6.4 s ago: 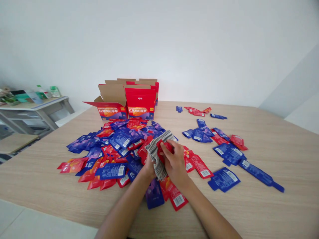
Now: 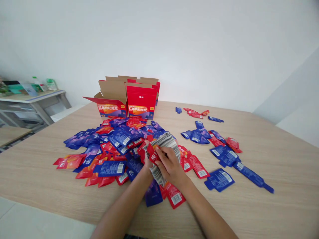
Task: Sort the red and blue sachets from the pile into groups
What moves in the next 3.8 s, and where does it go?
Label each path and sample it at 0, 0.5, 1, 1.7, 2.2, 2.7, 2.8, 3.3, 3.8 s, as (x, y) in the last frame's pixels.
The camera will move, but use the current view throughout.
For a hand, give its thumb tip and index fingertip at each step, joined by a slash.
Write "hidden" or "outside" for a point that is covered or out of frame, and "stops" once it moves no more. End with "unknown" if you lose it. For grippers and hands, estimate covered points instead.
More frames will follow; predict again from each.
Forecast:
grey striped cloth: (162, 154) (130, 140) (140, 146) (156, 154) (152, 154) (157, 162) (158, 162) (152, 155) (158, 162)
red sachet: (154, 155) (154, 146) (163, 156) hidden hidden hidden hidden hidden hidden
red sachet: (198, 166) (198, 166) (196, 169) (172, 160) (156, 148) (164, 146) (166, 146) (156, 150) (165, 146)
left hand: (149, 137)/(158, 140) (121, 138)/(131, 134) unknown
right hand: (158, 161)/(156, 146) (159, 150)/(157, 142) (189, 156)/(191, 155) (174, 141)/(178, 139) (156, 158)/(150, 148) (160, 151)/(156, 144) (162, 151)/(159, 142) (158, 156)/(150, 151) (163, 152)/(158, 145)

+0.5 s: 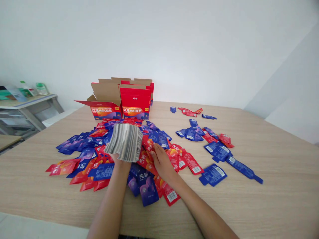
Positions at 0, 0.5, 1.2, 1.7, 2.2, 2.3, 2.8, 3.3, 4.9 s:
grey striped cloth: (125, 142) (135, 147) (150, 154) (146, 155) (152, 162) (152, 162) (147, 155) (152, 162) (149, 163)
red sachet: (149, 146) (159, 156) hidden hidden hidden hidden hidden hidden hidden
red sachet: (192, 163) (191, 166) (164, 159) (148, 148) (157, 146) (158, 146) (149, 151) (157, 146) (150, 144)
right hand: (154, 150)/(151, 143) (184, 155)/(185, 153) (167, 140)/(172, 139) (150, 158)/(144, 149) (155, 151)/(150, 145) (156, 151)/(153, 142) (153, 157)/(145, 152) (157, 152)/(151, 145) (153, 155)/(153, 142)

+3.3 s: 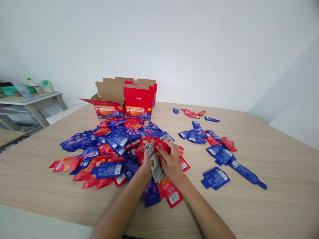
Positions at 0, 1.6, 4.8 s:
red sachet: (161, 147) (154, 144) (154, 146)
left hand: (147, 139)/(155, 149) (145, 138)/(158, 138) unknown

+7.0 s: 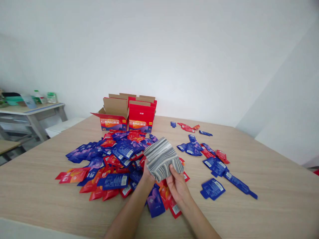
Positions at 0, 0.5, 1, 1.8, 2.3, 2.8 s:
grey striped cloth: (162, 159) (167, 165) (161, 160) (149, 160) (151, 152) (154, 158)
blue sachet: (213, 189) (213, 189) (211, 190) (153, 154) (153, 154) (157, 146)
left hand: (155, 153)/(160, 150) (160, 156)/(164, 155) (151, 151)/(160, 150) (146, 149)/(151, 147) (144, 151)/(149, 152) (153, 150)/(156, 152)
right hand: (169, 165)/(171, 160) (173, 170)/(171, 166) (203, 183)/(207, 175) (150, 158)/(150, 158) (152, 162)/(148, 151) (158, 154)/(151, 146)

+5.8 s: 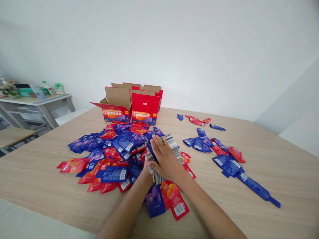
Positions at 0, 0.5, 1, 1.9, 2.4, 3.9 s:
grey striped cloth: (163, 156) (155, 150) (147, 144) (146, 150) (154, 153) (158, 155)
blue sachet: (153, 150) (144, 154) (149, 157) (164, 173) stops
blue sachet: (189, 142) (189, 142) (189, 142) (189, 142) (189, 143) (197, 146)
right hand: (146, 162)/(149, 141) (140, 170)/(136, 150) (152, 171)/(140, 157) (168, 141)/(166, 135) (184, 148)/(186, 144) (197, 148)/(201, 141)

